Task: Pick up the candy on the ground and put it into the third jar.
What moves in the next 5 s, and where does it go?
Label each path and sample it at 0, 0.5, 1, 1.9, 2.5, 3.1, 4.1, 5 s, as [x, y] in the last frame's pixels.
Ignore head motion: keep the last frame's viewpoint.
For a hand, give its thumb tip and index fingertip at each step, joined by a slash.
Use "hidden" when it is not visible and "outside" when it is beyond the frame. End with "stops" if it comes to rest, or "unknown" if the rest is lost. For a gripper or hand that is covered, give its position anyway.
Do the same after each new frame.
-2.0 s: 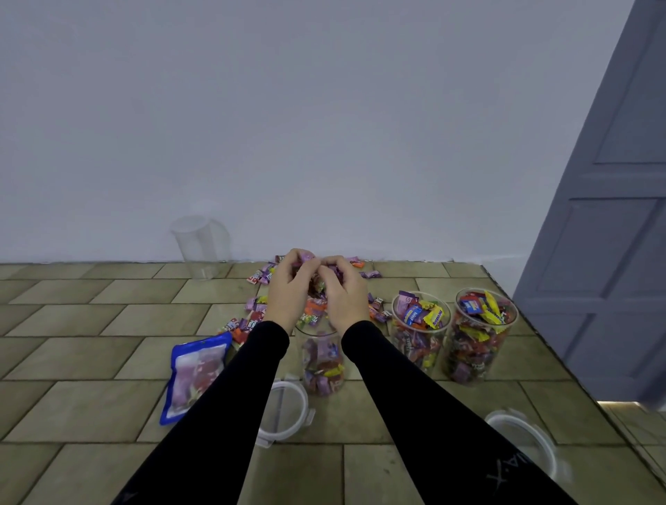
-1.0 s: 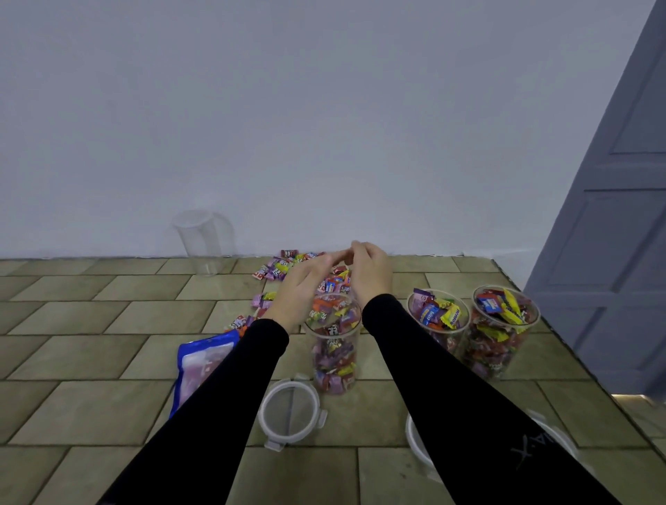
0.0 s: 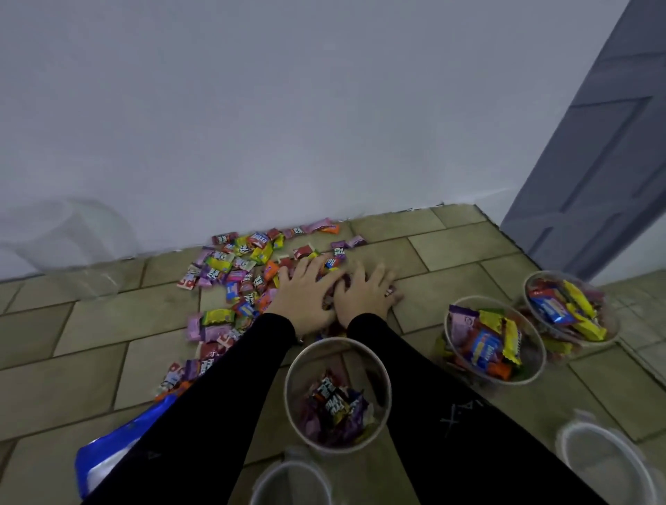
handful of wrapped candies: hidden [326, 261] [325, 261] [300, 213] [302, 221] [308, 290] [309, 285] [330, 388]
left hand: [337, 305]/[344, 265] [323, 263]/[320, 252] [313, 249]/[313, 246] [293, 211]/[302, 195] [295, 214]/[299, 190] [302, 286]/[302, 260] [306, 283]/[320, 286] [315, 314]/[320, 307]
right hand: [345, 280]/[359, 264] [333, 250]/[339, 247] [343, 250]/[343, 251] [306, 184]/[308, 206] [336, 170]/[314, 212] [351, 249]/[320, 286] [319, 263]/[322, 293] [335, 267]/[314, 288]

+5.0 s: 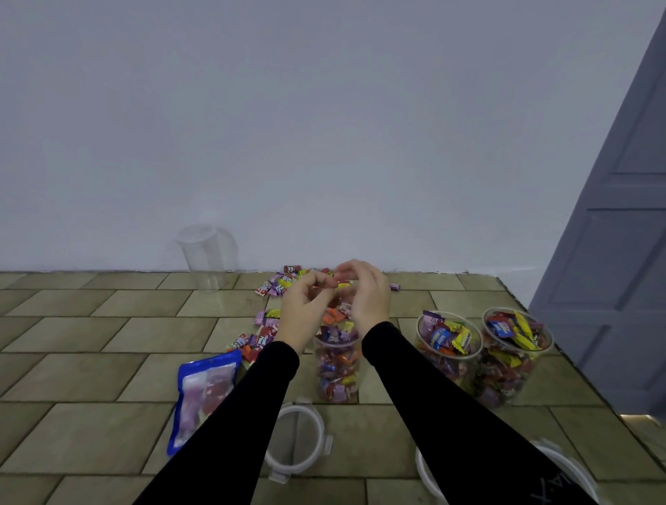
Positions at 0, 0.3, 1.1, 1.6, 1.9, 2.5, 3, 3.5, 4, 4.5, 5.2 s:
handful of wrapped candies: hidden hidden hidden hidden hidden [333, 303] [337, 307] [333, 289] [322, 256] [323, 255] [331, 289]
left hand: [333, 292]/[337, 289] [350, 309]/[357, 308] [343, 331]/[345, 327] [325, 297]/[319, 290] [337, 326]/[323, 296] [330, 304]/[321, 287] [330, 307]/[327, 296] [321, 288]/[325, 282] [317, 251]/[320, 246] [323, 247]/[327, 241] [336, 278]/[338, 283]
right hand: [348, 264]/[334, 274] [361, 285]/[339, 293] [365, 294]/[341, 308] [358, 308]/[356, 306] [329, 322]/[345, 301] [334, 303]/[345, 289] [344, 302]/[348, 306] [351, 276]/[351, 291] [352, 239]/[347, 258] [348, 237]/[343, 264] [343, 264]/[338, 279]

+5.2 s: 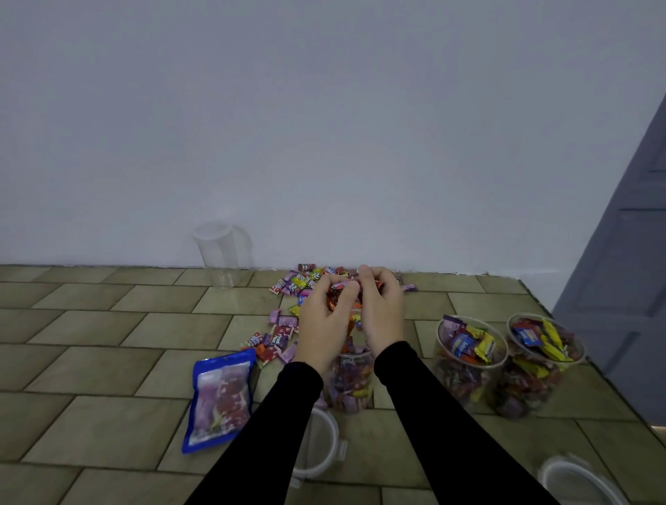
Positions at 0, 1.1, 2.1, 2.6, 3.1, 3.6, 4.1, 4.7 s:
handful of wrapped candies: [349, 292] [351, 337] stops
handful of wrapped candies: hidden hidden hidden hidden [300, 351] [275, 344] [278, 333] [285, 322]
left hand: [355, 280]/[356, 285] [347, 287]/[351, 287] [366, 325]/[355, 335] [365, 327]/[363, 336] [313, 291]/[316, 287] [278, 341]/[265, 331] [270, 334]/[273, 326] [289, 324]/[281, 306]
right hand: [361, 265]/[355, 281] [375, 269]/[362, 277] [374, 306]/[354, 305] [375, 310]/[356, 306] [330, 289]/[320, 280] [293, 357]/[294, 355] [296, 343]/[298, 334] [293, 328]/[302, 308]

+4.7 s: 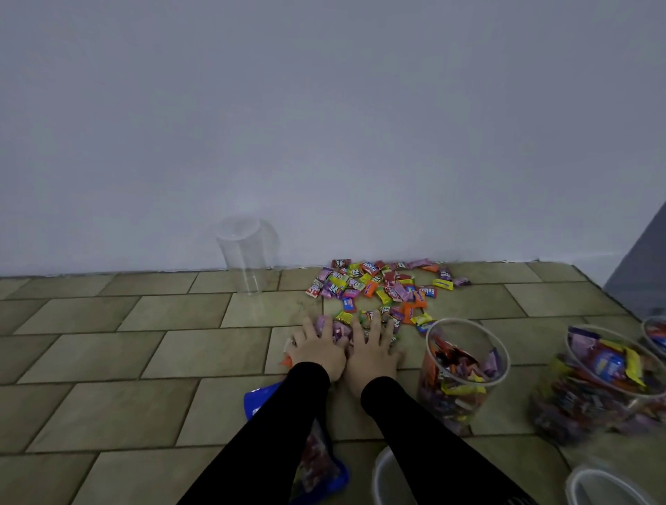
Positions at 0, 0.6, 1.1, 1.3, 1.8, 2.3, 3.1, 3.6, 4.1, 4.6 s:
handful of wrapped candies: [342, 333] [346, 332] [337, 295] [344, 263] [442, 260] [462, 297] [467, 356] stops
left hand: [342, 334]/[327, 312] [326, 332]/[326, 323] [328, 300]/[328, 293] [340, 271]/[345, 268] [439, 259]/[433, 254] [469, 297]/[470, 291] [463, 288]/[473, 305] [473, 335]/[477, 335] [464, 290]/[464, 297] [401, 367]/[385, 320]
right hand: [350, 339]/[355, 313] [361, 331]/[358, 324] [347, 294]/[351, 284] [355, 252]/[354, 244] [452, 257]/[458, 239] [473, 299]/[464, 291] [494, 297]/[461, 298] [466, 308]/[439, 311] [497, 291]/[460, 300] [425, 320]/[420, 312]

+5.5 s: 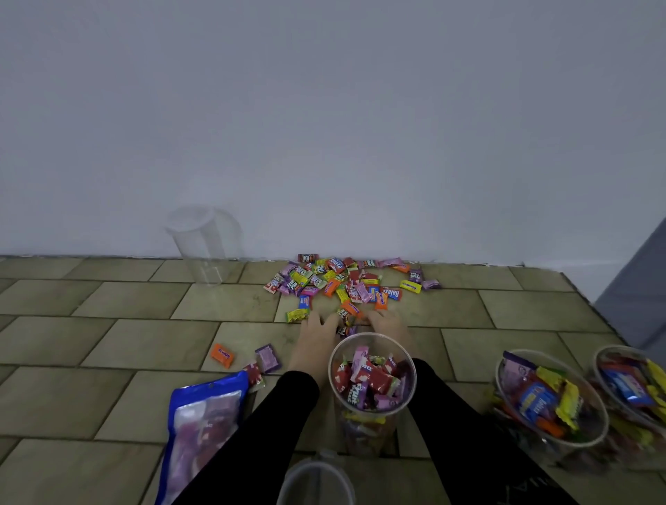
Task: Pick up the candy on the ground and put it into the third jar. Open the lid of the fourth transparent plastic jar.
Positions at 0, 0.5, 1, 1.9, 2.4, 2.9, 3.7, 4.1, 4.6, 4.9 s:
handful of wrapped candies: [352, 323] [354, 292] [367, 315] [388, 357] [391, 364] [417, 375] [409, 366] [418, 373] [413, 370] [413, 370]
left hand: [340, 337]/[336, 327] [314, 302]/[319, 292] [363, 297]/[357, 289] [398, 338]/[400, 333] [406, 374]/[415, 341] [425, 373]/[443, 355] [415, 378]/[438, 342] [417, 374]/[426, 355] [405, 346]/[410, 344] [359, 339]/[360, 338]
right hand: [358, 332]/[360, 311] [397, 282]/[387, 268] [387, 311]/[367, 291] [406, 338]/[373, 316] [430, 341]/[382, 325] [451, 349]/[407, 334] [460, 352]/[410, 324] [460, 352]/[411, 330] [458, 345]/[419, 332] [447, 346]/[431, 325]

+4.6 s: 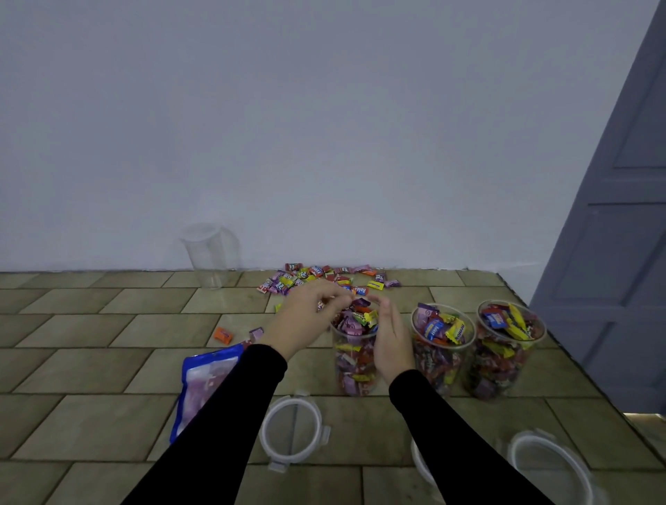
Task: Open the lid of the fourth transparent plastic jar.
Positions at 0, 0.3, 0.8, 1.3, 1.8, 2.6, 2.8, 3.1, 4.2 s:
clear plastic jar with clip lid: [206, 256] [206, 256] [206, 256] [206, 256] [209, 251] [242, 255] [265, 277] [282, 317] [290, 332]
left hand: [348, 296]/[353, 296] [322, 301]/[325, 303] [255, 297]/[254, 294] [196, 245]/[193, 236] [209, 237]/[197, 222] [248, 241]/[224, 218] [272, 262]/[254, 242] [288, 265]/[278, 271] [303, 274]/[288, 290]
right hand: [386, 298]/[364, 296] [371, 289]/[364, 281] [262, 271]/[258, 257] [212, 273]/[222, 261] [188, 258]/[221, 241] [218, 269]/[257, 241] [239, 288]/[276, 263] [252, 320]/[281, 286] [269, 344]/[298, 303]

